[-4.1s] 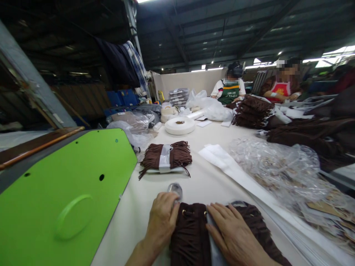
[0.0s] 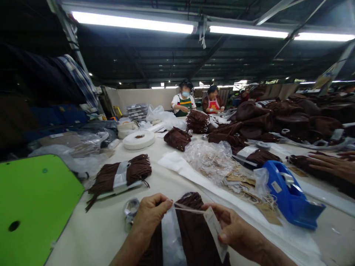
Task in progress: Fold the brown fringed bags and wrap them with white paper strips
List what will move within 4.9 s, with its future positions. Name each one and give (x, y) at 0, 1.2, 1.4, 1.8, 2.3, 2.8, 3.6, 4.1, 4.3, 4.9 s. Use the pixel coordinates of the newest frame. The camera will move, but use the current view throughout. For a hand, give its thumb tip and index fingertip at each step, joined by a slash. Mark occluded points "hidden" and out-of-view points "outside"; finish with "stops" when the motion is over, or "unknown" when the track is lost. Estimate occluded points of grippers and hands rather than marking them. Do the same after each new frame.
brown fringed bag with white paper strip: (180, 235) (180, 235) (170, 228) (171, 228) (171, 229) (172, 230) (172, 231) (172, 231) (172, 232) (174, 233)
left hand: (174, 200)/(170, 209) (129, 225)/(139, 213) (132, 222)/(137, 221) (129, 225)/(135, 220) (129, 225)/(133, 220) (129, 225)/(133, 221) (127, 226)/(133, 220) (127, 226)/(133, 220) (126, 227)/(133, 221) (127, 236)/(130, 235)
right hand: (224, 246)/(205, 209) (142, 205)/(144, 210) (139, 208)/(141, 213) (139, 213)/(140, 218) (137, 215)/(138, 221) (137, 216)/(139, 222) (137, 213)/(138, 219) (136, 214)/(139, 221) (134, 217)/(138, 223) (135, 218)/(136, 224)

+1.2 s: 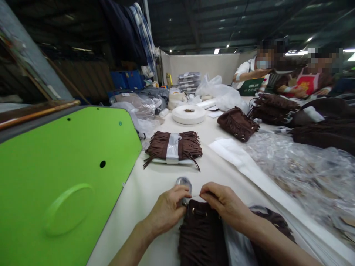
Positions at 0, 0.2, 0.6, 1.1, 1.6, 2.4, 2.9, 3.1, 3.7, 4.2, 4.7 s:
brown fringed bag with white paper strip: (230, 240) (226, 234) (224, 232) (224, 233) (223, 235) (222, 236) (222, 236) (222, 236) (225, 240) (225, 242) (226, 244)
left hand: (182, 207)/(193, 200) (184, 205)/(190, 206) (181, 205)/(187, 204) (180, 204)/(186, 203) (180, 205)/(186, 204) (178, 204)/(186, 203) (178, 204)/(186, 203) (178, 205)/(185, 203) (177, 213)/(181, 215) (183, 207)/(183, 210) (180, 213)/(181, 217)
right hand: (201, 195)/(202, 201) (195, 195)/(196, 201) (192, 198)/(192, 204) (190, 199)/(190, 206) (188, 199)/(190, 207) (189, 197)/(189, 203) (187, 197)/(190, 205) (186, 199)/(190, 208) (186, 201)/(186, 207) stops

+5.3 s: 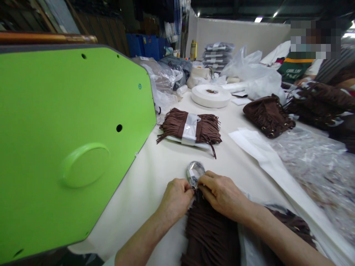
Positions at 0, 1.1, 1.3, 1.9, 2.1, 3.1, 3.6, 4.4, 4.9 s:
brown fringed bag with white paper strip: (237, 235) (247, 251) (247, 248) (245, 248) (245, 249) (245, 246) stops
hang tag with string: hidden (225, 186) (224, 186) (225, 185) (225, 184) (211, 185) (216, 177) (192, 210) (174, 202)
left hand: (191, 192)/(191, 197) (171, 209)/(171, 212) (171, 211)/(171, 213) (185, 196)/(187, 197) (183, 199)/(184, 200) (186, 204)/(180, 202) (188, 203)/(184, 204) outside/(202, 233) (172, 219)/(176, 207)
right hand: (200, 185)/(199, 191) (194, 197)/(188, 197) (191, 197)/(186, 199) (191, 192)/(187, 196) (191, 191)/(188, 196) (217, 187)/(204, 179) (217, 182)/(214, 178) (188, 215)/(192, 206) (193, 208)/(191, 213)

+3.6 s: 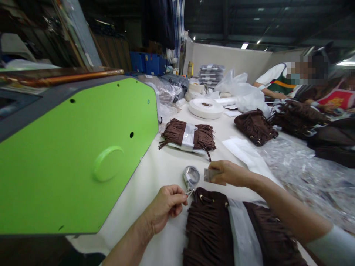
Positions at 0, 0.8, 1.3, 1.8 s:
hang tag with string: (212, 176) (192, 202) (177, 196) (159, 201)
left hand: (189, 197)/(185, 199) (201, 244)/(201, 223) (177, 209)/(178, 202) unknown
right hand: (212, 181)/(210, 178) (189, 206)/(192, 201) (194, 199)/(192, 206) (215, 182)/(210, 183)

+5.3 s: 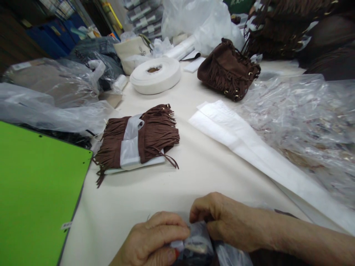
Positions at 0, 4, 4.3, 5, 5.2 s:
brown fringed bag with white paper strip: (227, 251) (232, 264) (232, 263) outside outside
left hand: (178, 252)/(192, 234) outside unknown
right hand: (214, 235)/(192, 232) (196, 245)/(189, 249) (197, 243)/(191, 248) (223, 219)/(213, 215) (258, 238)/(237, 221)

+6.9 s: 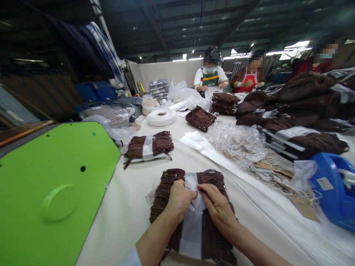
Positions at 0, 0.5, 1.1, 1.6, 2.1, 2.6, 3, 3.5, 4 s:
left hand: (195, 192)/(193, 191) (184, 176)/(189, 171) (172, 193)/(179, 186) (173, 195)/(180, 180) (176, 182)/(176, 169) (174, 183)/(173, 170) (162, 181)/(164, 171) (178, 184)/(181, 170) (171, 199)/(175, 183)
right hand: (204, 194)/(196, 189) (192, 206)/(185, 196) (191, 208)/(185, 196) (192, 208)/(184, 195) (192, 208)/(184, 196) (214, 191)/(209, 179) (219, 192)/(212, 183) (206, 197)/(199, 186) (210, 224)/(203, 206)

